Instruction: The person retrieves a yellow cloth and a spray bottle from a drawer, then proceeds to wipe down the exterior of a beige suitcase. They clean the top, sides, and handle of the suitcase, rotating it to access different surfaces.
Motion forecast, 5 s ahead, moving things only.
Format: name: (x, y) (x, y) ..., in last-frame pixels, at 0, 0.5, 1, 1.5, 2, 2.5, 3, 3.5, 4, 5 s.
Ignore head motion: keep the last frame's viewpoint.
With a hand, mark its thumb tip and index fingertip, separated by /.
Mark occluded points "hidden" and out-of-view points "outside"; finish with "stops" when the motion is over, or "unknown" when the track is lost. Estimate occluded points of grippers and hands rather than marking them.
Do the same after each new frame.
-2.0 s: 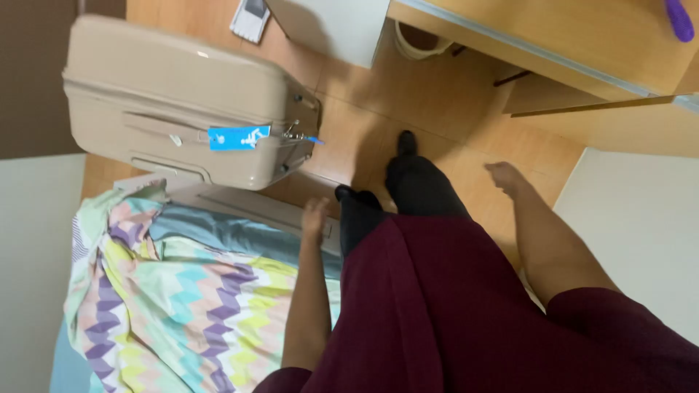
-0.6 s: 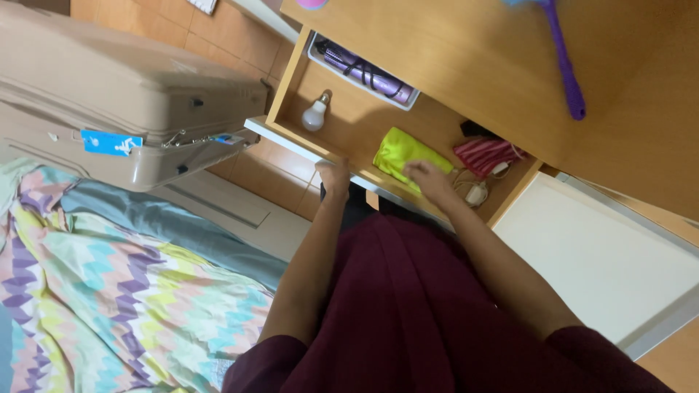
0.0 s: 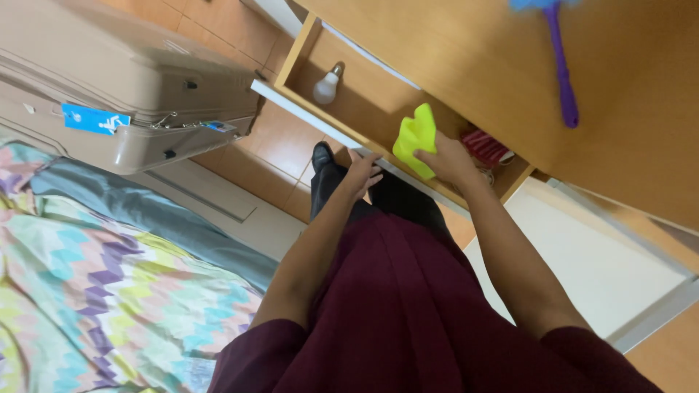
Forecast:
yellow cloth: (416, 142) (382, 146) (282, 175) (201, 164) (154, 150) (140, 123) (106, 116) (127, 64) (105, 49) (90, 56)
pink spray bottle: outside outside outside (238, 100) (111, 130) (149, 52) (133, 64) (290, 28) outside outside
wooden drawer: (388, 129) (423, 116) stops
left hand: (379, 153)/(349, 146) (325, 134)/(378, 121) (277, 178)/(279, 162) (200, 163)/(201, 146) (138, 139)/(146, 125) (123, 113)/(131, 106) (97, 112)/(101, 104) (120, 57)/(135, 48) (95, 47)/(109, 34) (87, 73)/(100, 65)
right hand: (416, 157)/(421, 137) (391, 140)/(385, 127) (304, 8)/outside (218, 96)/(237, 83) (62, 137)/(22, 100) (88, 53)/(87, 42) (96, 66)/(84, 54) outside outside (93, 56)/(87, 34)

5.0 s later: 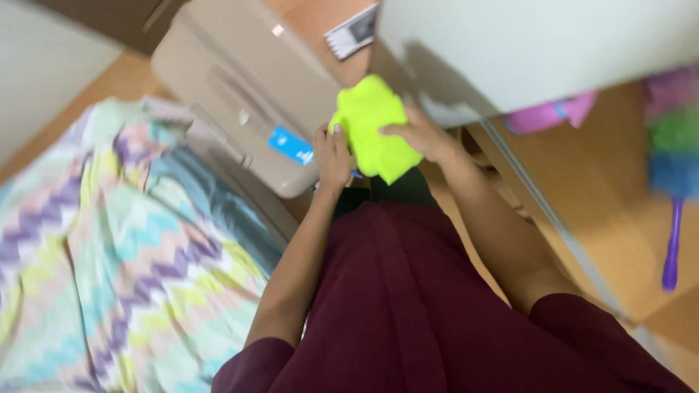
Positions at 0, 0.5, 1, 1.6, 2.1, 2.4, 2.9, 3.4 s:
beige suitcase: (249, 93) (279, 105) (284, 109) (285, 105) (289, 105) (288, 88) (291, 82) (291, 75)
yellow cloth: (375, 127) (321, 112) (297, 65) (268, 11) outside (306, 129) (292, 85) (298, 87)
left hand: (347, 130)/(348, 123) (302, 140)/(279, 129) (294, 126)/(277, 120) (289, 134)/(276, 121) (282, 140)/(273, 125) (254, 154)/(232, 158) (253, 150)/(232, 152) (254, 143)/(232, 145)
right hand: (382, 129)/(378, 110) (334, 147)/(319, 127) unknown

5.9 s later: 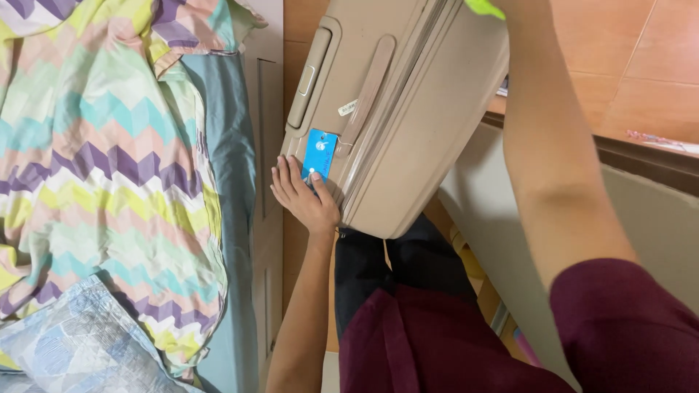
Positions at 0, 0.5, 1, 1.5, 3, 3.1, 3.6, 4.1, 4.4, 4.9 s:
beige suitcase: (393, 115) (385, 111) (386, 111) (374, 103) (368, 106) (368, 112) (362, 138) (341, 136) (328, 153) (319, 166)
yellow cloth: (484, 8) (459, 32) (482, 49) (467, 70) (379, 190) (376, 181) (405, 183) (456, 151) (447, 109) (402, 119)
left hand: (314, 173)/(290, 155) (314, 168)/(291, 150) (316, 163)/(293, 147) (317, 153)/(292, 138) (304, 127)/(274, 114) (314, 127)/(291, 99) (362, 150)/(341, 121) (369, 165)/(371, 144) (350, 182)/(352, 162) (346, 196)/(347, 172)
right hand: outside (448, 17)/(479, 17) (470, 62)/(523, 24) (442, 87)/(500, 58) (371, 225)/(371, 194) (363, 213)/(372, 178) (387, 206)/(407, 186) (441, 155)/(477, 150) (461, 102)/(442, 111) (379, 111)/(404, 83)

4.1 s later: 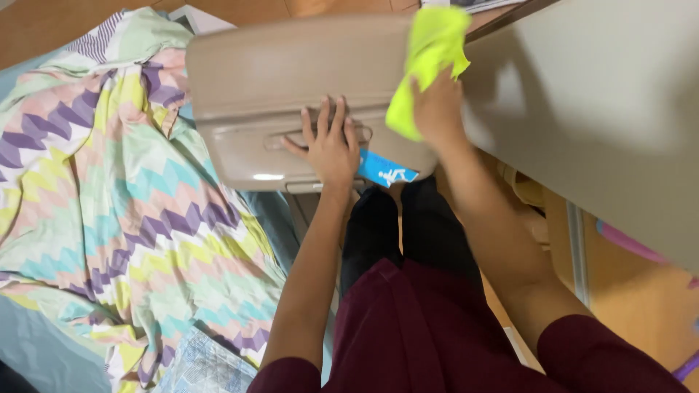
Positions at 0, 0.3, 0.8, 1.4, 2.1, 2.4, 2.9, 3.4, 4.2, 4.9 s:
beige suitcase: (311, 104) (309, 126) (309, 143) (343, 155) (343, 144) (358, 148) (392, 136) (362, 98) (318, 78) (309, 108)
yellow cloth: (429, 68) (405, 37) (363, 65) (370, 70) (301, 97) (300, 118) (330, 87) (415, 82) (334, 48) (380, 122)
left hand: (349, 118)/(341, 98) (342, 145)/(335, 125) (345, 160)/(336, 138) (388, 172)/(377, 145) (252, 169)/(233, 155) (257, 160)/(230, 155) (271, 121)/(270, 107) (263, 58)/(248, 41) (222, 1)/outside (257, 115)/(234, 100)
right hand: (416, 79)/(451, 57) (412, 22)/(404, 43) (338, 68)/(351, 33) (365, 71)/(380, 70) (309, 111)/(302, 78) (316, 149)/(313, 114) (295, 111)/(293, 74) (366, 125)/(363, 92) (299, 86)/(287, 58) (344, 144)/(333, 127)

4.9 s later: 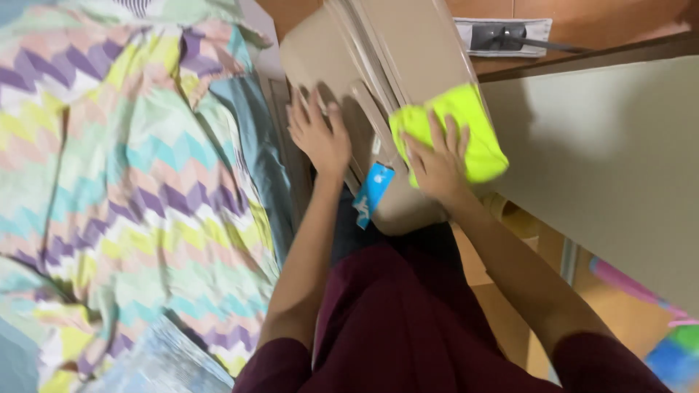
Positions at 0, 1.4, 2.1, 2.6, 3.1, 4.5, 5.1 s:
beige suitcase: (388, 109) (375, 88) (377, 32) (378, 27) outside outside outside
yellow cloth: (453, 136) (439, 60) (441, 75) outside outside outside outside
left hand: (334, 105)/(315, 85) (336, 77)/(328, 49) (329, 20)/outside (320, 41)/(298, 13) (322, 12)/outside outside outside
right hand: (411, 151)/(404, 132) (448, 19)/(463, 1) (446, 58)/(473, 34) outside outside outside outside

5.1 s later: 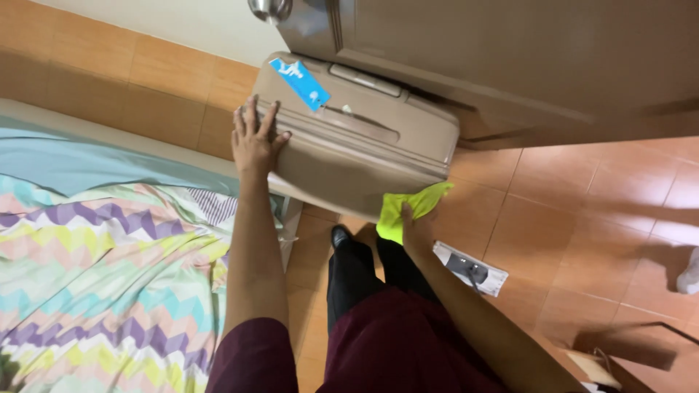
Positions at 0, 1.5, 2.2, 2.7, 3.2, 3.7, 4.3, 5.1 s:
beige suitcase: (355, 136) (98, 36) outside outside outside outside outside outside
yellow cloth: (408, 210) (154, 63) (14, 25) outside outside (38, 81) outside outside
left hand: (289, 135)/(273, 103) (119, 81)/(101, 89) (28, 65)/(38, 78) (16, 62)/(38, 115) (24, 65)/(43, 126) (37, 64)/(36, 126) (35, 63)/(40, 99) (24, 63)/(23, 96)
right hand: (404, 206)/(432, 195) (158, 82)/(137, 50) (23, 57)/(2, 32) outside (25, 88)/(13, 97) (66, 96)/(64, 103) (13, 87)/(6, 85) (2, 71)/outside

